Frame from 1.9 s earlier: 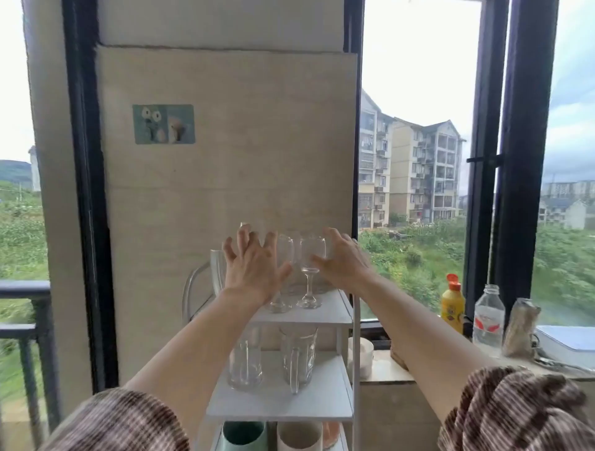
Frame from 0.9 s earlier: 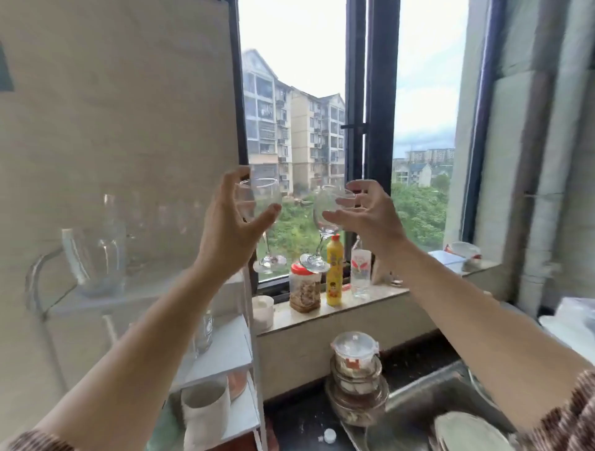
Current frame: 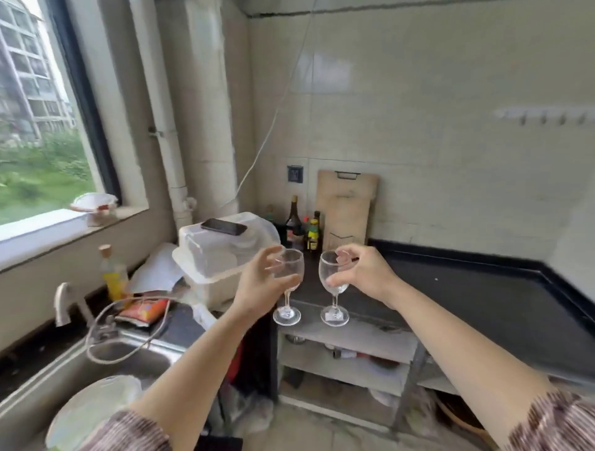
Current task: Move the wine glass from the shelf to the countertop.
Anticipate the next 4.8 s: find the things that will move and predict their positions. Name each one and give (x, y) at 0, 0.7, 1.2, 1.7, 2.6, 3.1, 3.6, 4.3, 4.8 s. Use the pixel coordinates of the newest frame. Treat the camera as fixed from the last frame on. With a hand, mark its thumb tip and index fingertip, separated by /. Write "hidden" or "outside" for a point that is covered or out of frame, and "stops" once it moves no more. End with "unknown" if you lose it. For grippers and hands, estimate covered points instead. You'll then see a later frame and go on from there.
small wine glass: (287, 281) (401, 240) (426, 244) (424, 244) stops
small wine glass: (335, 282) (429, 245) (447, 248) (438, 247) stops
left hand: (302, 279)/(285, 250) (410, 241)/(402, 227) (434, 245)/(426, 235) (430, 246)/(425, 237) (415, 236)/(405, 229) (355, 246)/(343, 241) (241, 332)/(220, 329) unknown
right hand: (327, 285)/(331, 256) (425, 244)/(432, 232) (445, 248)/(448, 239) (437, 247)/(439, 239) (429, 235)/(428, 229) (368, 244)/(362, 238) (268, 307)/(255, 290) outside unknown

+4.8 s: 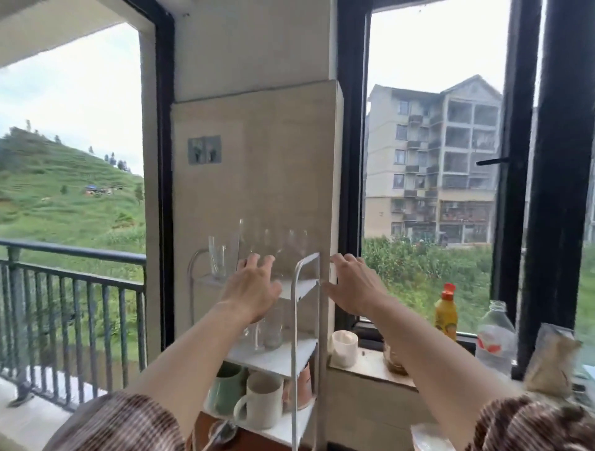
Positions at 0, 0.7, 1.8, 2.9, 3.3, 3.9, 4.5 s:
small wine glass: (271, 244) (271, 244) (441, 324) hidden hidden hidden hidden
small wine glass: (297, 245) (297, 245) (536, 352) hidden hidden hidden hidden
left hand: (276, 277)/(271, 253) (278, 243)/(271, 227) (469, 332)/(438, 296) unknown
right hand: (322, 277)/(331, 260) (287, 243)/(298, 236) (510, 346)/(556, 303) unknown

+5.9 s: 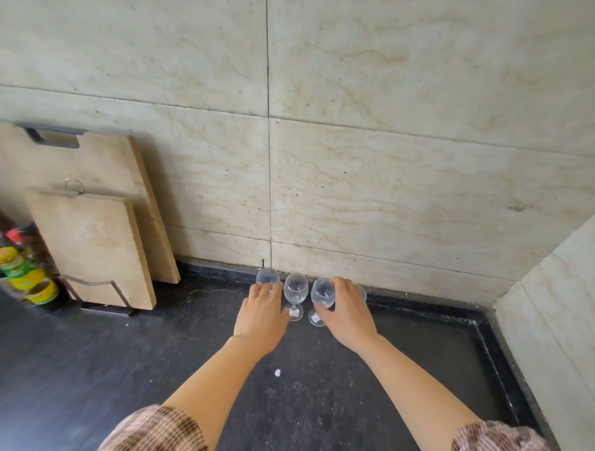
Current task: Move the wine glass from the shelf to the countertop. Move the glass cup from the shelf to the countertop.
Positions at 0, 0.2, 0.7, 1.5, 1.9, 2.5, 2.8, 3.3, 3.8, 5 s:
left hand: (287, 303)/(283, 280) (212, 337)/(203, 308) unknown
right hand: (316, 301)/(327, 286) (247, 331)/(261, 306) outside unknown

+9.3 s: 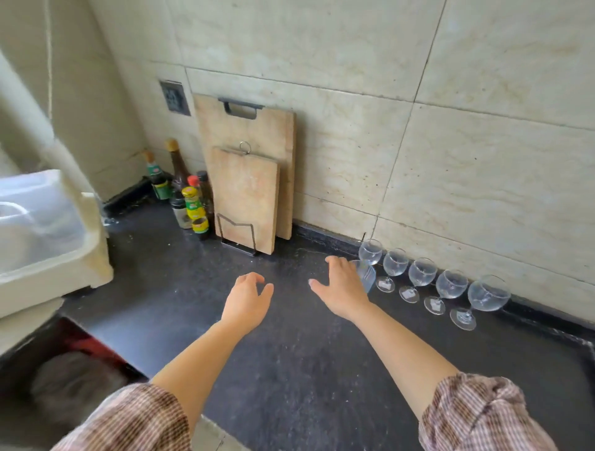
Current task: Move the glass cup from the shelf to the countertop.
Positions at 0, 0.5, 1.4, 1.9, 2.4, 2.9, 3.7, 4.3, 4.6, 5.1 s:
left hand: (268, 280)/(260, 275) outside unknown
right hand: (310, 276)/(327, 259) (10, 438)/(50, 369) unknown

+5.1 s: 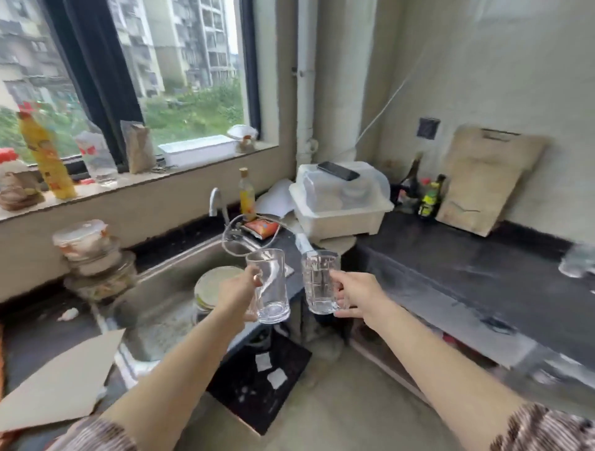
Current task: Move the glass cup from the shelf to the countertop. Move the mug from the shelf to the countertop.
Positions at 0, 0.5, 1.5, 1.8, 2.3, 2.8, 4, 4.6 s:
tall smooth glass mug: (269, 285) (464, 254) outside outside outside outside outside hidden
patterned glass mug: (322, 282) (515, 269) outside outside outside outside outside hidden
left hand: (258, 267)/(262, 281) (449, 249)/(448, 258) outside outside outside outside (469, 262)/(454, 255) (267, 322)/(245, 317)
right hand: (327, 271)/(329, 283) (518, 267)/(519, 282) outside outside outside outside (490, 263)/(485, 255) (301, 291)/(289, 272)

